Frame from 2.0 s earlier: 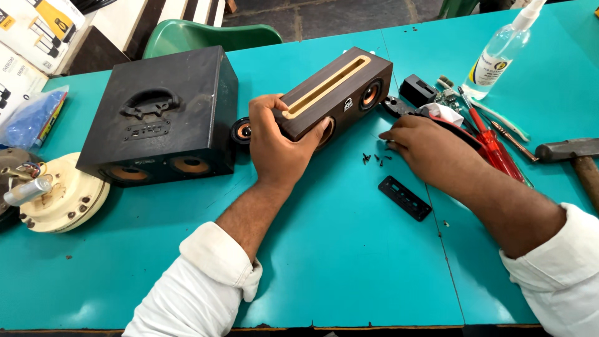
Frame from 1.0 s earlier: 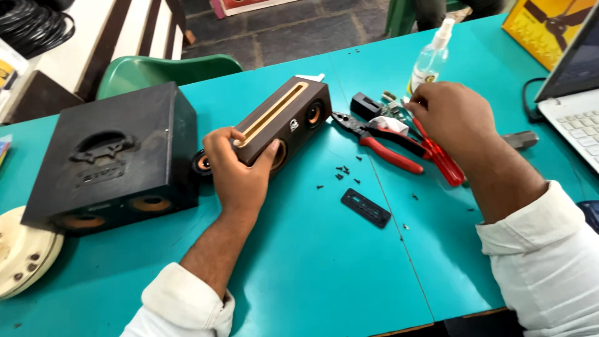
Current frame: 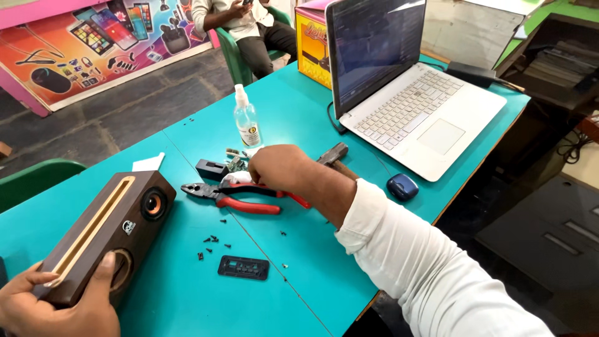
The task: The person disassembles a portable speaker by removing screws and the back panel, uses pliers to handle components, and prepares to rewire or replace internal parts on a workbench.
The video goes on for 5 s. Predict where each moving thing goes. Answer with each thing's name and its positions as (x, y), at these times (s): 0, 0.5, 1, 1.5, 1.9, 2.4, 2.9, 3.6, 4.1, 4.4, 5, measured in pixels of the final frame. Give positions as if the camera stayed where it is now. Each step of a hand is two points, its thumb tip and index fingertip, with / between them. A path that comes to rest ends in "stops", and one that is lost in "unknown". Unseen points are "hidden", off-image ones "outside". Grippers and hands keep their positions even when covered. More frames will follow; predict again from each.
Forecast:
brown wooden speaker cabinet: (110, 236) (119, 235) (105, 234) (109, 230) (117, 225) stops
round speaker driver with red and white wires: (153, 204) (161, 205) (145, 213) (145, 213) (154, 210) stops
red and black pliers: (229, 197) (230, 198) (231, 201) (226, 205) (227, 205) (224, 204) (230, 205) (230, 209) (208, 191) (223, 197) (247, 198)
left hand: (105, 262)/(49, 278) (116, 267)/(59, 273) (125, 262)/(68, 258) (138, 261)/(99, 243) (136, 260)/(112, 243) (137, 259)/(113, 244) (143, 256)/(102, 239) (137, 260)/(102, 244) (133, 256)/(102, 236) (137, 259)/(105, 233) (139, 256)/(111, 233)
right hand: (266, 180)/(262, 180) (254, 174)/(254, 164) (242, 172)/(241, 171) (236, 205)/(236, 202) (236, 210)/(235, 201) (235, 203)/(236, 197) (242, 204)/(244, 197) (247, 204)/(242, 192) (200, 221)/(205, 217) (225, 218)/(231, 208) (251, 179)/(258, 176)

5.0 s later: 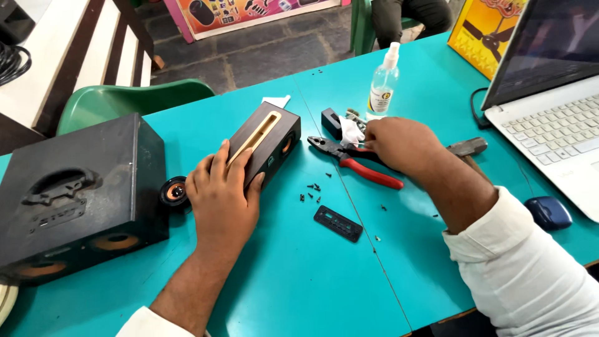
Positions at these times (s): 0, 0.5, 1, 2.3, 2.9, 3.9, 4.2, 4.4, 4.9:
brown wooden speaker cabinet: (264, 142) (264, 142) (264, 142) (257, 160) (258, 160) (266, 162) stops
round speaker driver with red and white wires: (287, 144) (287, 144) (287, 144) (284, 150) (285, 150) (299, 155) stops
thin black tweezers: hidden (370, 140) hidden (305, 143) (302, 146) (309, 156) stops
left hand: (260, 177)/(246, 150) (260, 178)/(247, 152) (261, 178)/(246, 153) (250, 175)/(238, 158) (252, 175)/(240, 158) (261, 185)/(251, 165) stops
right hand: (369, 143)/(375, 143) (373, 138)/(376, 136) (370, 143)/(382, 134) (330, 141)/(326, 139) (328, 143)/(323, 141) (318, 161)/(312, 156) stops

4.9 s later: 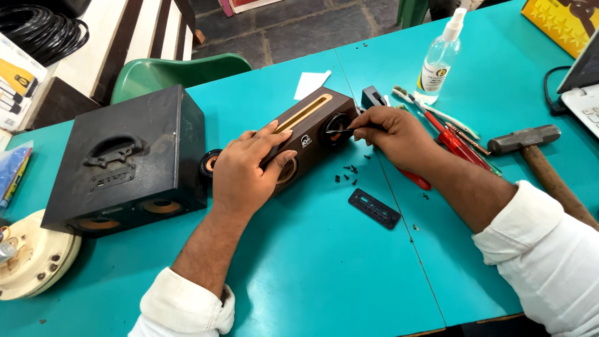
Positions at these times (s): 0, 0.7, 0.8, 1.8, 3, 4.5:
brown wooden speaker cabinet: (305, 128) (301, 124) (301, 124) (299, 123) (300, 122) (293, 127)
round speaker driver with red and white wires: (336, 129) (336, 131) (337, 130) (347, 152) (351, 144) (502, 75)
thin black tweezers: (349, 130) (352, 132) (351, 132) (414, 122) stops
right hand: (358, 135)/(351, 130) (363, 135)/(357, 130) (362, 135)/(356, 129) (340, 159)/(342, 131) (341, 154)/(341, 129) (544, 63)/(502, 62)

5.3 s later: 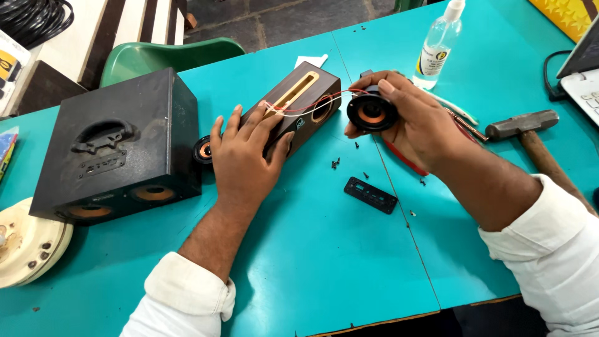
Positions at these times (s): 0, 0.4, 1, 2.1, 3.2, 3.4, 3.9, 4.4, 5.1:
round speaker driver with red and white wires: (373, 111) (345, 123) (337, 139) (325, 230) (326, 207) stops
bunch of small black screws: (335, 164) (335, 164) (335, 164) (335, 164) hidden hidden (328, 190) stops
left hand: (287, 136)/(276, 115) (332, 161)/(322, 145) (332, 161)/(328, 155) (321, 156)/(329, 145) (318, 145)/(325, 143) stops
right hand: (388, 82)/(358, 88) (361, 113)/(342, 101) (354, 133)/(333, 116) (330, 253)/(312, 229) (347, 168)/(337, 164) (354, 166)/(345, 163) (336, 194)/(330, 188) (346, 178)/(337, 163) (345, 173)/(344, 166)

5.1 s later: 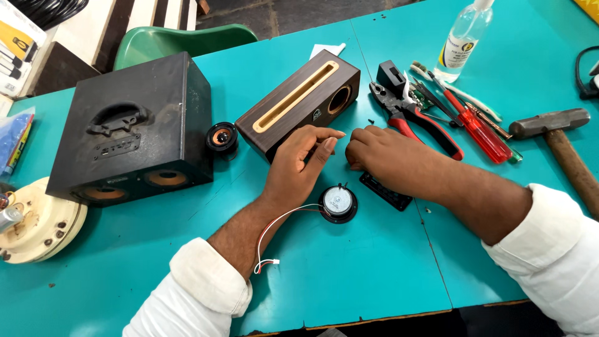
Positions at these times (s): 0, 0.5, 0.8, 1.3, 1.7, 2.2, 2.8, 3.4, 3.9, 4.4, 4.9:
round speaker driver with red and white wires: (338, 203) (338, 203) (338, 203) (338, 203) (338, 203) (338, 203) (338, 203) (338, 203) (337, 204) (366, 147) (400, 145)
left hand: (333, 141)/(338, 138) (331, 141)/(337, 137) (331, 142)/(337, 139) (332, 142)/(338, 140) (332, 142)/(338, 141) (331, 142)/(337, 138) (333, 141)/(337, 140) (331, 141)/(337, 137) (330, 142)/(337, 137) (307, 133)/(322, 124) (301, 125)/(270, 91)
right hand: (357, 170)/(356, 162) (349, 188)/(343, 176) (369, 128)/(366, 122) (379, 137)/(371, 127) (381, 139)/(380, 138) (346, 198)/(339, 188) (377, 171)/(379, 159) (344, 188)/(340, 175) (342, 230)/(323, 198) (366, 162)/(356, 133) (396, 158)/(403, 128)

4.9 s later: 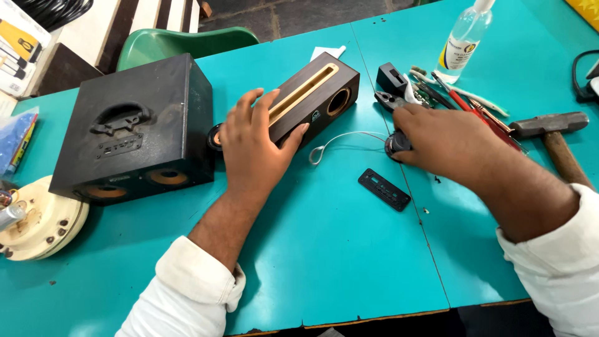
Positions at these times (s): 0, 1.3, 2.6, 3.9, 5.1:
brown wooden speaker cabinet: (303, 103) (337, 117) (301, 135) (310, 159) (309, 165)
round speaker driver with red and white wires: (400, 145) hidden hidden (413, 147) (413, 147)
left hand: (302, 125)/(273, 91) (293, 157)/(274, 106) (273, 118)/(308, 114) (294, 128)/(315, 132) (297, 133)/(316, 132)
right hand: (395, 157)/(403, 128) (382, 146)/(414, 67) (345, 199)/(344, 132) (334, 191)/(329, 162) (338, 198)/(332, 173)

